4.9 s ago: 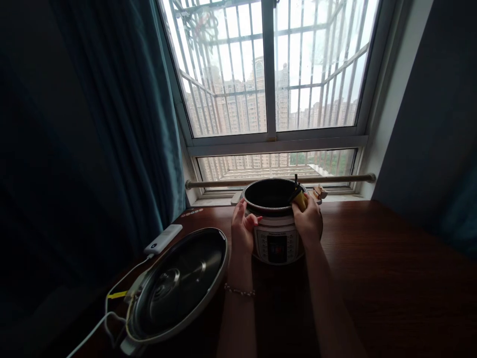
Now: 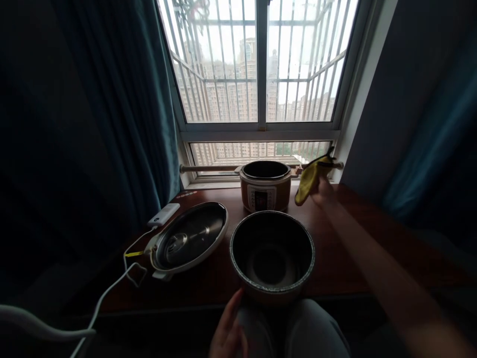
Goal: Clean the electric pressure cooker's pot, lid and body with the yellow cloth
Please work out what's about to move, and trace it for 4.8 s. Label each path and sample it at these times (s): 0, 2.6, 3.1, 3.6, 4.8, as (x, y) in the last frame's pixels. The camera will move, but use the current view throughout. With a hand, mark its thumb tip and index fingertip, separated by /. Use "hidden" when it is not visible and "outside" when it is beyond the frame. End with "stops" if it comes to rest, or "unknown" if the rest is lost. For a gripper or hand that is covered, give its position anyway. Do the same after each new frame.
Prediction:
dark inner cooking pot: (272, 257) (276, 238) (276, 238) (276, 238) (276, 245)
yellow cloth: (310, 179) (309, 244) (309, 244) (309, 244) (308, 241)

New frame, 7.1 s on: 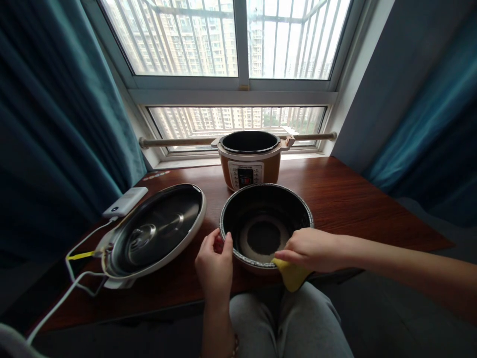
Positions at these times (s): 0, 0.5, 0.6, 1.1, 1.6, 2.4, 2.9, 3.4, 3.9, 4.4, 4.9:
dark inner cooking pot: (266, 228) (267, 228) (267, 227) (266, 228) (264, 228) (265, 228) (265, 229) (268, 229) (272, 227) (292, 228) (292, 228)
yellow cloth: (292, 272) (280, 209) (271, 201) (282, 195) (311, 248) (300, 215) (292, 235) (269, 243) (272, 243) (272, 285) (301, 215)
left hand: (229, 233)/(224, 231) (228, 234)/(225, 231) (228, 234)/(225, 231) (228, 234)/(224, 231) (229, 233)/(224, 231) (228, 234)/(225, 232) (229, 235)/(224, 233) (229, 234)/(223, 232) (230, 233)/(223, 232) (237, 259)/(234, 260) (301, 201)/(288, 199)
right hand: (275, 257)/(297, 267) (281, 215)/(285, 212) (274, 209)/(274, 210) (279, 211)/(280, 214) (277, 275)/(279, 274) (291, 235)/(280, 232) (270, 256)/(275, 252) (262, 281)/(260, 259) (296, 241)/(286, 245) (290, 302)/(269, 259) (335, 217)/(328, 210)

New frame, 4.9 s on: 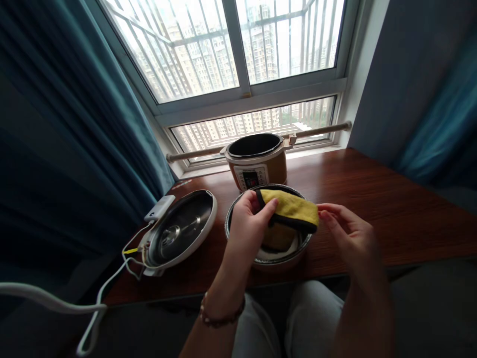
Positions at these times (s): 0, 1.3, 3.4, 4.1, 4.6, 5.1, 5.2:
yellow cloth: (287, 214) (288, 265) (253, 245) (281, 249) (264, 238) (253, 231) (250, 229)
left hand: (278, 201)/(271, 199) (279, 266)/(287, 252) (238, 241)/(239, 249) (253, 254)/(268, 271) unknown
right hand: (320, 214)/(317, 208) (309, 211)/(307, 205) stops

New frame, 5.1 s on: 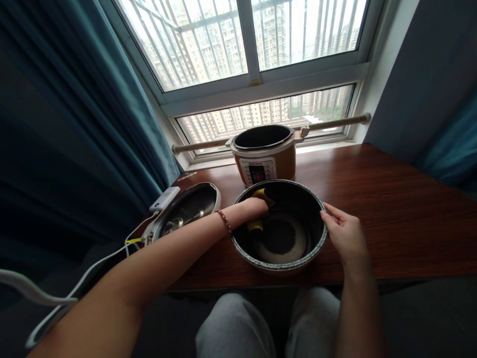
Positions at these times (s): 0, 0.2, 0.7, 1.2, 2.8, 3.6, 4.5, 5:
yellow cloth: (258, 229) (255, 227) (279, 248) (281, 247) (268, 248) (270, 250) (278, 214) (293, 250)
right hand: (321, 211)/(321, 202) (321, 211)/(321, 202) (321, 212)/(322, 203) (321, 212)/(321, 202) (326, 209)/(342, 200) (283, 265)/(279, 261) (289, 229)/(283, 227) (297, 257)/(295, 256)

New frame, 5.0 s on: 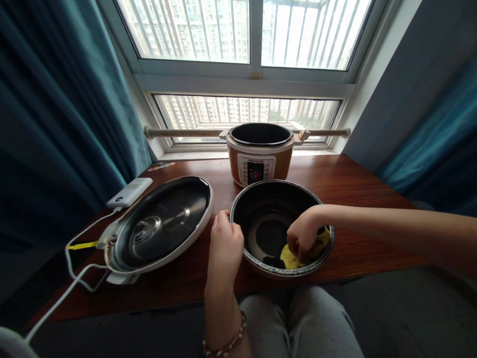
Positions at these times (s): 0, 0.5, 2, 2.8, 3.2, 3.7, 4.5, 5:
yellow cloth: (302, 253) (270, 180) (270, 280) (281, 280) (266, 266) (247, 229) (274, 194) (251, 211)
left hand: (233, 223)/(237, 214) (233, 223)/(237, 215) (236, 219)/(234, 212) (271, 255)/(265, 245) (264, 264)/(263, 262) (248, 233)/(236, 216) (265, 185)/(275, 181) (243, 208)/(243, 204)
right hand: (305, 260)/(304, 258) (275, 193)/(274, 194) (277, 270)/(272, 273) (313, 228)/(307, 213) (326, 223)/(324, 203) (327, 222)/(323, 203) (328, 219)/(324, 200) (323, 217)/(324, 197)

